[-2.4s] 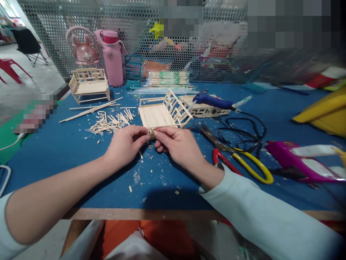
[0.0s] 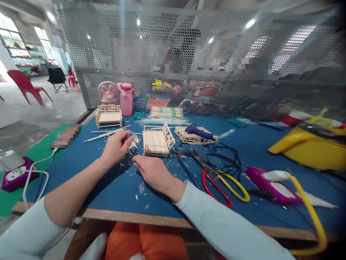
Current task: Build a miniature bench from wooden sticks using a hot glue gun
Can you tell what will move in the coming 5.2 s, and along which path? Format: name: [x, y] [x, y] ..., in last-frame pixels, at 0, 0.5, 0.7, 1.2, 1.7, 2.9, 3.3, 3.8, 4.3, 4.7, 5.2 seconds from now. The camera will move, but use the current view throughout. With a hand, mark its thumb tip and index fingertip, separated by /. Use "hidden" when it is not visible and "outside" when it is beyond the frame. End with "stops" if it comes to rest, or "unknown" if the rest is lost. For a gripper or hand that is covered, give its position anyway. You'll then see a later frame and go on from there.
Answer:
left hand: [132, 138]/[133, 136] [150, 162]/[151, 165] [143, 162]/[143, 168] [115, 139]/[116, 139] [123, 145]/[125, 148] [152, 157]/[148, 147] [154, 152]/[151, 151] [153, 153]/[153, 150] [154, 152]/[153, 152] [152, 153]/[153, 149] [141, 149]/[143, 141]
right hand: [135, 165]/[134, 167] [154, 159]/[154, 157] [151, 163]/[154, 163] [148, 167]/[149, 168] [147, 170]/[147, 172] [166, 148]/[167, 151] [166, 144]/[167, 147] [165, 143]/[166, 146] stops

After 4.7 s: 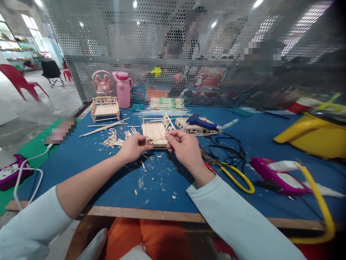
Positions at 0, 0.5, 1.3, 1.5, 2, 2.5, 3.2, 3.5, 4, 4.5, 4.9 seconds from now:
short wooden stick: [159, 139] [160, 138] [157, 144] [156, 145] [145, 151] [144, 158] stops
short wooden stick: hidden hidden hidden hidden hidden hidden [148, 147] [150, 150] [158, 142] [156, 139] [155, 139]
left hand: [152, 146]/[153, 142] [140, 142]/[142, 134] [117, 142]/[117, 141] [120, 135]/[119, 136] [107, 147]/[108, 147] [107, 135]/[107, 140] [148, 147]/[141, 157] [149, 152]/[143, 158] [137, 151]/[138, 147] [151, 148]/[150, 121] [155, 144]/[152, 126]
right hand: [165, 134]/[165, 136] [164, 133]/[165, 137] [163, 138]/[164, 141] [162, 140]/[163, 143] [151, 148]/[149, 149] [147, 152]/[146, 152] [147, 150]/[150, 159] [151, 157]/[152, 156] [159, 143]/[156, 144] [157, 139]/[155, 140] [158, 139]/[155, 140]

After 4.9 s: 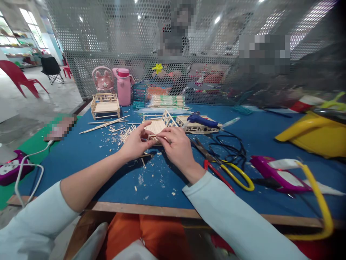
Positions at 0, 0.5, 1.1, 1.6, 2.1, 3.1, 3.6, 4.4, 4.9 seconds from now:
short wooden stick: [155, 136] [155, 136] [155, 136] [154, 137] [154, 136] [158, 149] [159, 144] [165, 146] [166, 152]
blue-handled cutting pliers: [185, 147] [185, 147] [185, 147] [185, 147] [185, 147] [185, 147] [186, 146] [197, 131] [192, 131]
left hand: [156, 141]/[152, 123] [154, 138]/[151, 127] [154, 138]/[150, 127] [155, 142]/[151, 128] [156, 142]/[151, 126] [156, 142]/[158, 145] [164, 144]/[164, 148] [166, 150]/[167, 158] [166, 149]/[164, 161]
right hand: [158, 136]/[156, 137] [158, 141]/[158, 144] [155, 137]/[155, 139] [154, 137]/[154, 140] [155, 136]/[156, 140] [160, 157]/[162, 164] [188, 153]/[190, 157] [209, 150]/[201, 153] [182, 167]/[177, 128]

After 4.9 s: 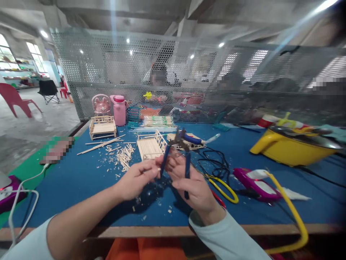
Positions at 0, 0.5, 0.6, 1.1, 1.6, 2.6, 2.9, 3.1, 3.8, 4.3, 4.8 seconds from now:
short wooden stick: [158, 169] [152, 161] [151, 161] [150, 159] [151, 161] [147, 159] [148, 160] stops
blue-handled cutting pliers: [177, 150] [163, 177] [162, 176] [160, 176] [160, 177] [162, 173] [160, 175] stops
left hand: [159, 167]/[158, 177] [151, 160]/[150, 172] [150, 161]/[149, 173] [148, 161]/[149, 169] [149, 163]/[152, 169] [146, 159]/[147, 169] [147, 159]/[146, 173] [148, 159]/[146, 174] [149, 161]/[147, 174] stops
right hand: [173, 183]/[166, 148] [171, 202]/[156, 166] [171, 202]/[156, 166] [171, 203]/[155, 167] [170, 204]/[154, 168] [164, 192]/[155, 165] [166, 196]/[154, 165] [166, 197]/[154, 165] [167, 197]/[153, 164] [167, 196]/[153, 165] [165, 193]/[151, 169]

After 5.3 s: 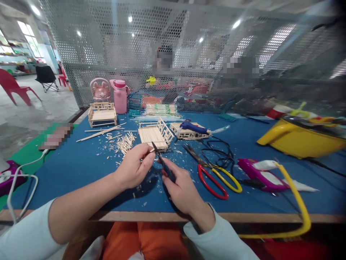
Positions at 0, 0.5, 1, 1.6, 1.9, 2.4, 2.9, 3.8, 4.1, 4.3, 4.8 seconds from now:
short wooden stick: [152, 150] [151, 145] [156, 151] [166, 166] [159, 153] [156, 151] [157, 152] [158, 154] [160, 154] [159, 155] [160, 158]
blue-handled cutting pliers: [163, 162] [180, 159] [188, 174] stops
scissors with red and yellow handles: [207, 165] [207, 165] [202, 164] [215, 170] [234, 172] [171, 174] [167, 176] [169, 179] stops
left hand: [153, 152]/[153, 160] [151, 147]/[153, 153] [157, 153]/[157, 161] [166, 165]/[165, 176] [160, 154]/[162, 163] [157, 151]/[155, 166] [157, 152]/[155, 168] [157, 155]/[153, 171] [160, 158]/[158, 167] [159, 158]/[158, 168] [160, 160]/[157, 172]
right hand: [164, 173]/[154, 157] [177, 176]/[175, 155] [204, 170]/[201, 163] [229, 181]/[215, 162] [225, 177]/[217, 163] [167, 184]/[158, 164] [156, 184]/[162, 173] [160, 185]/[158, 188] [162, 188]/[161, 186] [163, 189]/[162, 187] [162, 192]/[161, 187]

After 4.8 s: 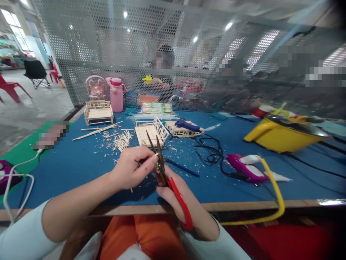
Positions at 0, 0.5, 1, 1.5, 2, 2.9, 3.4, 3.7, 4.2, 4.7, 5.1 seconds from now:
short wooden stick: [156, 155] [157, 156] [169, 186] [165, 182] [157, 155] [148, 140] stops
blue-handled cutting pliers: [182, 168] [182, 168] [182, 168] [182, 168] [182, 168] [182, 168] [182, 168] [182, 168] [182, 168] [182, 168] [162, 159]
scissors with red and yellow handles: [165, 176] [166, 178] [204, 169] [193, 159] [198, 159] stops
left hand: [157, 157]/[153, 168] [157, 158]/[153, 168] [170, 187]/[167, 193] [167, 184]/[159, 188] [160, 156]/[155, 170] [149, 149]/[146, 129] [149, 142]/[144, 131] [148, 143]/[144, 132] stops
right hand: [158, 186]/[157, 182] [158, 182]/[159, 187] [202, 171]/[205, 174] [197, 162]/[201, 165] [159, 157]/[155, 157] [151, 143]/[148, 143] [150, 141]/[149, 144] [149, 145]/[149, 146] [149, 144]/[148, 145] [149, 142]/[151, 145] [155, 189]/[149, 174]

